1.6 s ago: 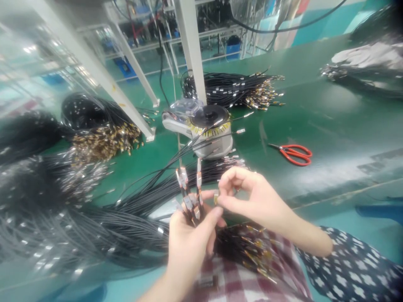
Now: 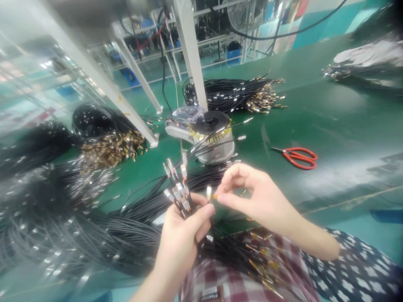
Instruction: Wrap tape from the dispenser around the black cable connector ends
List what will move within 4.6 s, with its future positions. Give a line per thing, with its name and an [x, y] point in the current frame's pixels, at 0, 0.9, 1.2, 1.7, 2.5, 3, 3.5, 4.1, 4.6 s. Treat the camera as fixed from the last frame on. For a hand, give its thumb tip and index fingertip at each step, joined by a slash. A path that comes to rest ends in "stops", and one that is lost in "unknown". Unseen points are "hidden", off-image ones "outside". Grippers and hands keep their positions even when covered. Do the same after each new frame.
bunch of black cables with silver connectors: [180, 195] [181, 195] [185, 197] [197, 201] [198, 197] [204, 200] [218, 216] [218, 222] [226, 233]
red-handled scissors: [297, 156] [297, 156] [297, 156] [297, 156] [297, 156] [291, 156] [297, 176] [311, 223] [314, 236]
left hand: [214, 203]/[206, 208] [211, 200]/[210, 205] [217, 206]/[209, 209] [224, 219]/[224, 219] [223, 205]/[220, 202] [227, 208]/[226, 205] [241, 224]/[243, 224] [240, 234]/[237, 236] [248, 245]/[231, 258]
right hand: [219, 197]/[225, 190] [213, 192]/[230, 183] [216, 198]/[234, 189] [234, 211]/[231, 201] [218, 189]/[218, 205] [287, 150]/[283, 147] unknown

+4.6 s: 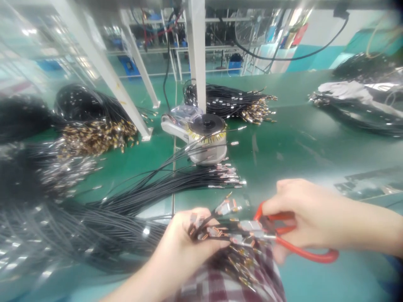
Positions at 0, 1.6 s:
bunch of black cables with silver connectors: [211, 228] [170, 193]
red-handled scissors: [286, 235] [276, 177]
left hand: [230, 240]/[214, 250] [197, 197]/[193, 202]
right hand: [273, 242]/[294, 234] [263, 162]/[260, 164]

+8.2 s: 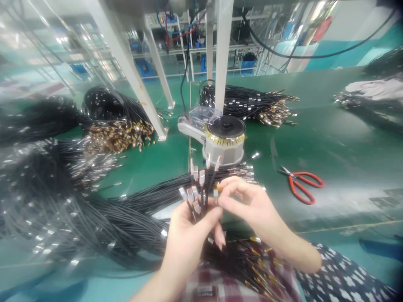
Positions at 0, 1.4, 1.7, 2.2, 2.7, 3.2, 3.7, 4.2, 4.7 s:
bunch of black cables with silver connectors: [198, 198] [197, 196] [202, 196] [206, 200] [209, 199] [205, 199] [184, 197] [196, 201] [198, 202]
small piece of yellow tape: hidden [220, 183] [218, 184] [217, 191] [230, 162] [233, 166] [230, 192] [232, 197] [234, 202]
left hand: [222, 208]/[217, 206] [220, 205]/[220, 215] [225, 206]/[219, 208] [230, 214]/[227, 224] [227, 206]/[233, 210] [228, 207]/[229, 210] [214, 197]/[214, 198] [230, 212]/[223, 214] [228, 214]/[225, 211]
right hand: [220, 200]/[224, 206] [220, 199]/[226, 209] [220, 198]/[223, 203] [222, 207]/[227, 208] [238, 178]/[232, 177] [244, 175]/[236, 180] [228, 208]/[235, 218] [227, 229]/[225, 223] [234, 207]/[249, 203]

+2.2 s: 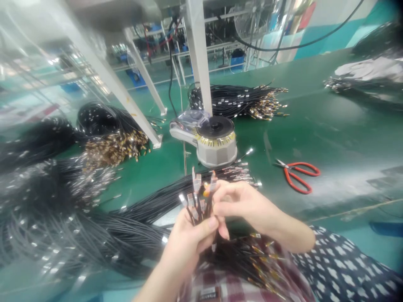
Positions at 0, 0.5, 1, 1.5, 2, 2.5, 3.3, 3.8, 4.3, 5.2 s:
bunch of black cables with silver connectors: [198, 204] [200, 202] [197, 203] [176, 203] [189, 205] [192, 206] [197, 206] [196, 204] [196, 204] [194, 208]
small piece of yellow tape: [206, 194] [217, 164] [221, 167] [221, 193] [223, 198] [226, 202] [225, 203] [222, 201] stops
left hand: [221, 215]/[221, 225] [219, 207]/[226, 210] [220, 208]/[223, 210] [205, 200]/[207, 200] [222, 213]/[217, 215] [221, 215]/[219, 212] [224, 214]/[215, 219] [223, 215]/[213, 219] [223, 215]/[213, 220] [224, 215]/[217, 219]
right hand: [212, 209]/[217, 210] [226, 178]/[220, 178] [231, 175]/[225, 180] [220, 209]/[228, 218] [222, 230]/[220, 224] [225, 208]/[240, 202] [227, 205]/[237, 199] [223, 203]/[233, 196] stops

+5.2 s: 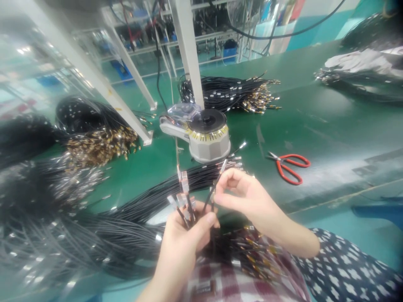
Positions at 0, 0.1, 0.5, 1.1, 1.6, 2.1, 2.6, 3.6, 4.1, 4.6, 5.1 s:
bunch of black cables with silver connectors: [186, 206] [184, 204] [179, 206] [178, 204] [182, 202] [186, 204] [184, 200] [197, 194] [60, 229] [196, 198] [195, 199]
small piece of yellow tape: [213, 198] [214, 198] [208, 198] [207, 199] [204, 200] [209, 201] [207, 202] hidden hidden hidden hidden
small piece of yellow tape: [216, 183] [216, 183] [215, 184] [214, 183] [213, 182] [214, 184] [216, 185] [219, 164] [252, 154] [236, 175] [219, 197]
left hand: [216, 211]/[210, 215] [214, 210]/[210, 213] [212, 210]/[210, 213] [209, 210]/[207, 216] [208, 207]/[205, 215] [213, 212]/[210, 218] [215, 205]/[208, 212] [221, 202]/[225, 205] [110, 209]/[125, 214] [221, 205]/[210, 197] [221, 206]/[210, 194]
right hand: [214, 197]/[224, 191] [215, 197]/[224, 190] [211, 197]/[225, 188] [209, 198]/[221, 188] [209, 199]/[224, 190] [212, 200]/[229, 188] [211, 200]/[230, 193] [223, 171]/[222, 177] [258, 181]/[267, 194] [217, 195]/[214, 184] [221, 197]/[227, 180]

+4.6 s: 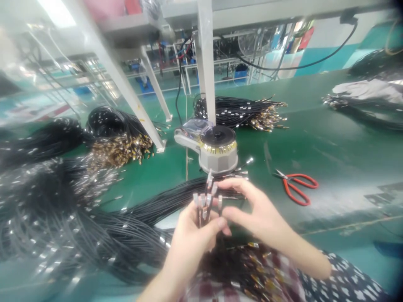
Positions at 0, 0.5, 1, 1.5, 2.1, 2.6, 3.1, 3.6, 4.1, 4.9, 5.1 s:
bunch of black cables with silver connectors: [205, 206] [204, 207] [201, 208] [201, 209] [199, 210] [193, 207] [183, 205] [183, 205] [184, 203] [191, 203] [193, 204]
small piece of yellow tape: [244, 188] [227, 207] [221, 209] [220, 209] [218, 209] [217, 209] [216, 209] [213, 212] [210, 212] [212, 211] [213, 210]
left hand: [228, 215]/[218, 207] [228, 216]/[218, 204] [225, 215]/[219, 202] [225, 217]/[219, 203] [223, 217]/[217, 201] [215, 209]/[215, 208] [208, 208]/[210, 208] [208, 210]/[208, 206] [214, 217]/[203, 216] [215, 214]/[213, 222] [218, 214]/[214, 218]
right hand: [225, 205]/[222, 195] [228, 207]/[235, 192] [224, 210]/[231, 195] [222, 208]/[230, 195] [221, 209]/[230, 197] [218, 213]/[229, 202] [222, 205]/[229, 200] [216, 211]/[219, 221] [213, 210]/[215, 220] [214, 208]/[218, 217] [216, 206]/[220, 214]

